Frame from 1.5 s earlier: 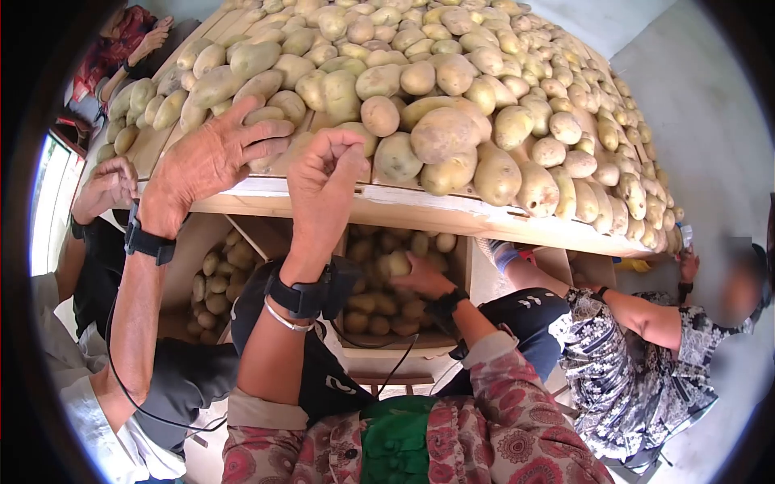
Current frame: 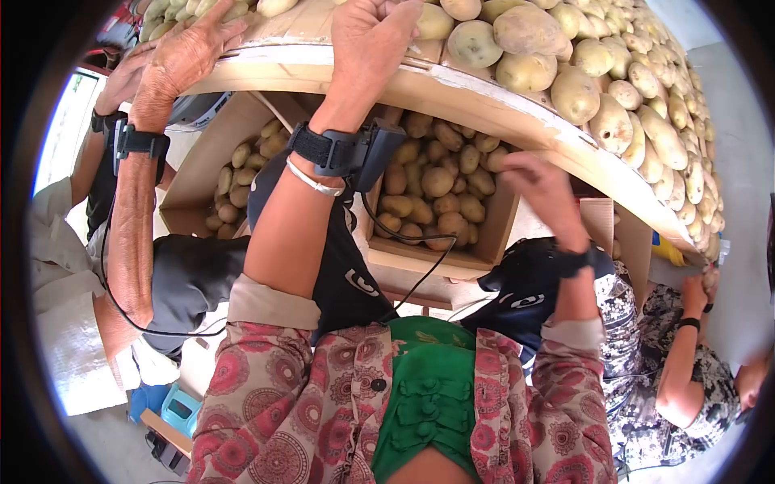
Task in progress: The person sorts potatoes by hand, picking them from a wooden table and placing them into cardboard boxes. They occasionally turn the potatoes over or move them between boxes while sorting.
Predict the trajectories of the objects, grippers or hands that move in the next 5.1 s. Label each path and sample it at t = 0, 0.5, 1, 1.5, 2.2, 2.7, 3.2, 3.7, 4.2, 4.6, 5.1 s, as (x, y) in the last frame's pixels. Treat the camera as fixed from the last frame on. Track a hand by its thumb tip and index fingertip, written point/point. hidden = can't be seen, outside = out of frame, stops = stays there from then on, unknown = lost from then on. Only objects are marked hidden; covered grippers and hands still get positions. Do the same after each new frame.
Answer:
round pale potato: hidden hidden (457, 204) (645, 117) (630, 98) stops
oval cream potato: hidden hidden hidden hidden hidden hidden (442, 198) (639, 77) (594, 74) stops
left hand: outside/(428, 4) (411, 2)/outside outside (411, 0)/outside outside outside/(403, 3) (409, 0)/outside (424, 5)/(428, 3) outside stops
right hand: (507, 176)/(504, 164) (431, 188)/(426, 171) (451, 220)/(451, 193) (638, 105)/(652, 77) (520, 172)/(517, 178) (394, 216)/(392, 192) (442, 192)/(436, 184) (639, 82)/(650, 47) (590, 148)/(585, 144) (472, 206)/(470, 193) (441, 223)/(447, 215)

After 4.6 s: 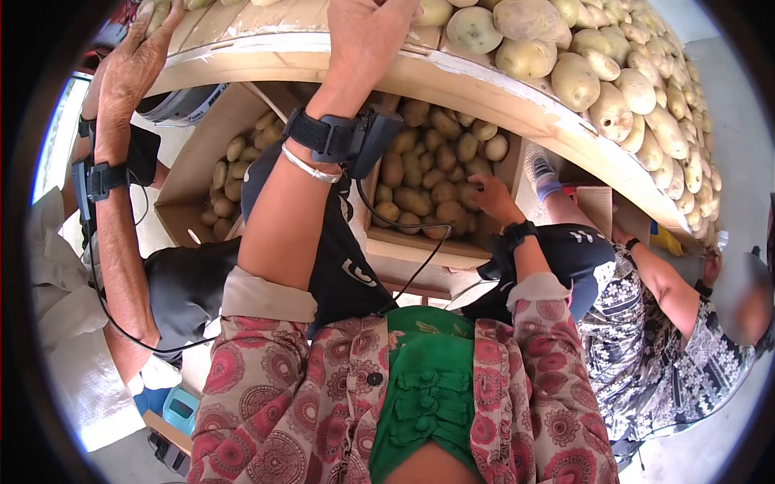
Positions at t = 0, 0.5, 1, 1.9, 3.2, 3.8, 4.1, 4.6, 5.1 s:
oval tan potato: hidden (444, 198) (520, 175) (595, 48) stops
large yellowish potato: hidden hidden hidden hidden hidden (458, 199) (618, 121) (666, 82) hidden
left hand: outside outside outside outside outside outside outside outside (369, 4)/(373, 4)
right hand: (473, 193)/(471, 180) (442, 210)/(447, 202) (537, 156)/(517, 154) (605, 21)/(597, 17) (459, 202)/(465, 184) (457, 207)/(463, 195) (625, 150)/(623, 88) (665, 89)/(667, 68) (624, 168)/(615, 159)

